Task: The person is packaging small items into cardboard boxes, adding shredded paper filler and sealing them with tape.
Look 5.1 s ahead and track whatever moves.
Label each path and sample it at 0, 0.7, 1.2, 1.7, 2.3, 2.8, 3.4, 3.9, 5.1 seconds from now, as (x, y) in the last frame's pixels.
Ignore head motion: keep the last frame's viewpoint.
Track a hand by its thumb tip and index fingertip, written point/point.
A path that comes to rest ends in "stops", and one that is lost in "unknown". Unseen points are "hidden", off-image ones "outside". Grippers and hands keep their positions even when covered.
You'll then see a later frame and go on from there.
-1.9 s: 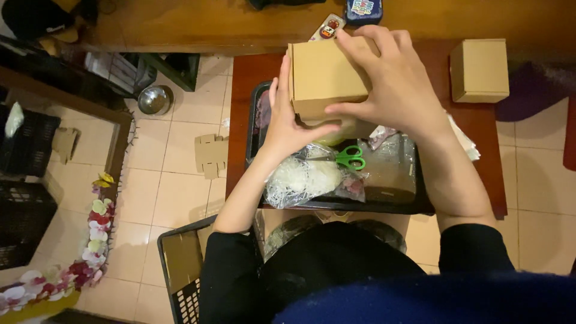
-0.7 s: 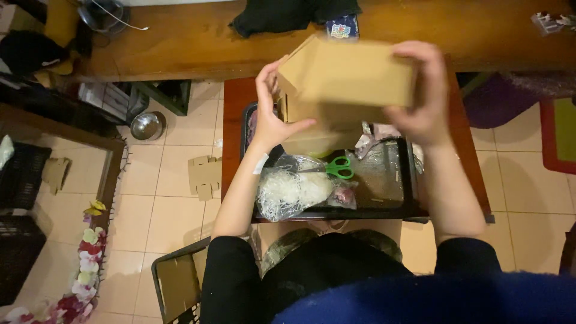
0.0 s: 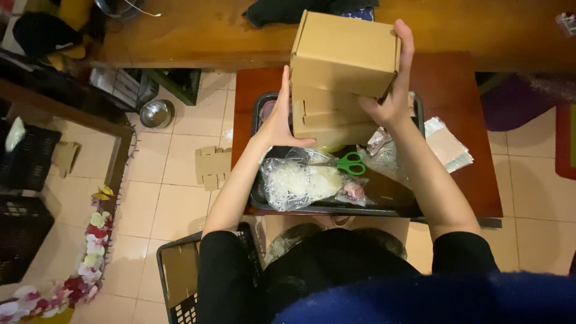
closed cardboard box: (346, 52) (365, 74) (171, 175) (115, 276) (175, 297) (170, 285) (177, 263) (215, 265) hidden
closed cardboard box: (338, 101) (331, 114) (175, 214) (130, 307) outside (155, 318) (155, 318) hidden hidden
closed cardboard box: (331, 131) (314, 142) (177, 240) outside outside outside (174, 316) (183, 319) (183, 319)
left hand: (314, 143)/(282, 67) (308, 161)/(271, 100) (198, 240)/(109, 228) (168, 322)/(107, 318) outside outside (188, 316)/(147, 319) (194, 281)/(166, 272) (211, 210)/(201, 208)
right hand: (354, 96)/(398, 33) (389, 100)/(380, 78) (209, 193)/(197, 160) (151, 288)/(137, 242) (173, 288)/(182, 281) (196, 299)/(198, 298) (182, 265)/(182, 253) (199, 194)/(180, 184) (183, 171)/(158, 154)

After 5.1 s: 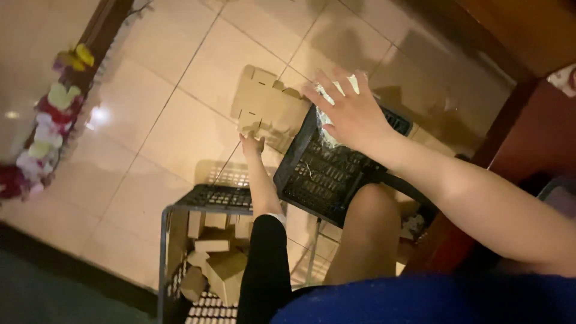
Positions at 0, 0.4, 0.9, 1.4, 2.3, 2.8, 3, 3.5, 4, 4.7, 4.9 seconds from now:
foldable cardboard mailer box: (270, 108) (270, 108) (273, 98) (283, 98) (546, 219) outside outside outside (570, 189) outside outside
left hand: (265, 139)/(252, 130) (268, 133)/(252, 123) (265, 118)/(250, 117) (278, 136)/(272, 125) (395, 183)/(372, 127) (474, 141)/(498, 78) (483, 142)/(509, 95) (495, 151)/(523, 95) (476, 137)/(495, 84) (459, 109)/(449, 54) (454, 120)/(453, 63)
right hand: (326, 126)/(307, 87) (348, 121)/(317, 95) (354, 127)/(312, 103) (309, 142)/(298, 77) (531, 246)/(531, 203) outside (570, 191)/outside (545, 198)/outside (572, 203)/outside (535, 195)/outside outside

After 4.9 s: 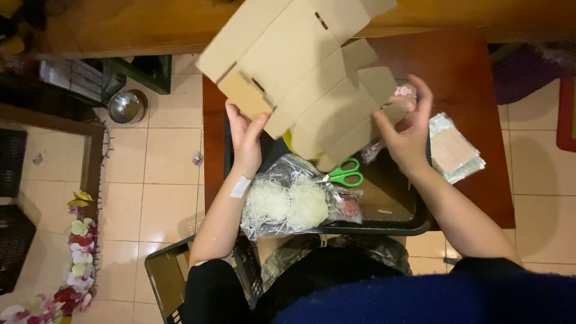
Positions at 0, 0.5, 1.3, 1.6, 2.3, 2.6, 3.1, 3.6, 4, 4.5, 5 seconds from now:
foldable cardboard mailer box: (301, 76) (339, 92) (353, 119) (340, 141) (342, 124) (356, 134) (363, 130) (364, 132) (358, 129) (356, 130) (348, 115)
left hand: (261, 114)/(239, 88) (274, 109)/(261, 83) (295, 181)/(278, 93) (299, 183)/(289, 101) (303, 157)/(283, 112) (313, 173)/(292, 119) (320, 184)/(300, 119) (319, 178)/(297, 102) (317, 189)/(298, 99) (311, 165)/(284, 95) (323, 177)/(272, 95)
right hand: (376, 116)/(411, 79) (419, 98)/(424, 97) (424, 92)/(416, 77) (408, 92)/(388, 88) (365, 174)/(379, 102) (355, 161)/(351, 132) (355, 172)/(357, 125) (345, 170)/(360, 105) (352, 172)/(349, 130) (354, 175)/(349, 143) (357, 156)/(352, 132)

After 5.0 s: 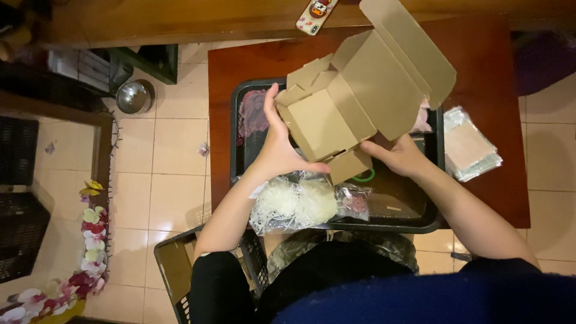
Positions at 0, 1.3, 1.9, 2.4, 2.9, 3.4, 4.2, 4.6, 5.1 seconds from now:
foldable cardboard mailer box: (356, 103) (354, 118) (342, 122) (328, 128) (313, 111) (309, 107) (339, 130) (353, 140) (358, 145)
left hand: (328, 169)/(275, 84) (329, 165)/(310, 119) (298, 130)/(302, 108) (299, 126)/(295, 98) (277, 103)/(287, 112) (270, 101)/(282, 109) (295, 123)/(298, 115) (312, 137)/(320, 122) (316, 142)/(324, 128)
right hand: (365, 146)/(360, 122) (368, 145)/(367, 124) (359, 159)/(355, 134) (357, 151)/(355, 116) (360, 138)/(361, 112) (375, 135)/(361, 108) (362, 130)/(367, 106) (368, 136)/(375, 95) (371, 143)/(367, 98)

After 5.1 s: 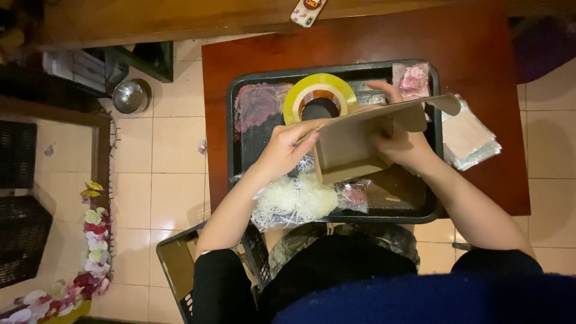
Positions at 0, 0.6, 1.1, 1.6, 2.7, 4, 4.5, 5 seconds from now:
foldable cardboard mailer box: (360, 137) (418, 131) (400, 138) (411, 159) stops
clear bag of shredded paper: (295, 198) (295, 198) (303, 182) (303, 174) (300, 177) (302, 165) (301, 164) (299, 172)
clump of white shredded paper: hidden hidden hidden hidden hidden (308, 157) (313, 161) (304, 174)
left hand: (317, 135)/(325, 120) (306, 124)/(308, 98) (308, 213)/(301, 151) (302, 196)/(296, 144) (294, 183)/(280, 139) (293, 172)/(289, 152) (295, 169)/(294, 160) (287, 172)/(284, 163)
right hand: (373, 134)/(370, 88) (445, 127)/(445, 118) (426, 134)/(432, 128) (432, 190)/(491, 191) (312, 168)/(308, 156) (326, 158)/(331, 151) (326, 158)/(321, 148) (313, 191)/(308, 165)

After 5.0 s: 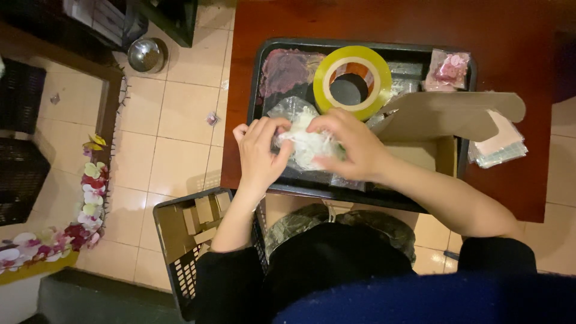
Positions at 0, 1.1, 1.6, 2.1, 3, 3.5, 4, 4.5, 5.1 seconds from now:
clear bag of shredded paper: (304, 137) (301, 135) (300, 127) (299, 125) (293, 124) (290, 116) (290, 116) (302, 147) (302, 151)
clump of white shredded paper: (308, 141) (310, 141) (311, 139) (315, 138) (327, 131) (332, 133) (295, 134) (257, 136) (268, 126)
left hand: (288, 139)/(287, 129) (299, 140)/(295, 122) (297, 133)/(291, 113) (299, 132)/(302, 117) (289, 129)/(279, 112) (322, 151)/(323, 118) (300, 133)/(304, 120) (277, 128)/(274, 117) (270, 119)/(273, 102)
right hand: (316, 160)/(313, 131) (329, 142)/(314, 132) (316, 149)/(326, 127) (327, 132)/(322, 129) (329, 125)/(317, 108) (323, 130)/(334, 100) (317, 137)/(322, 92) (311, 142)/(309, 130) (303, 144)/(304, 135)

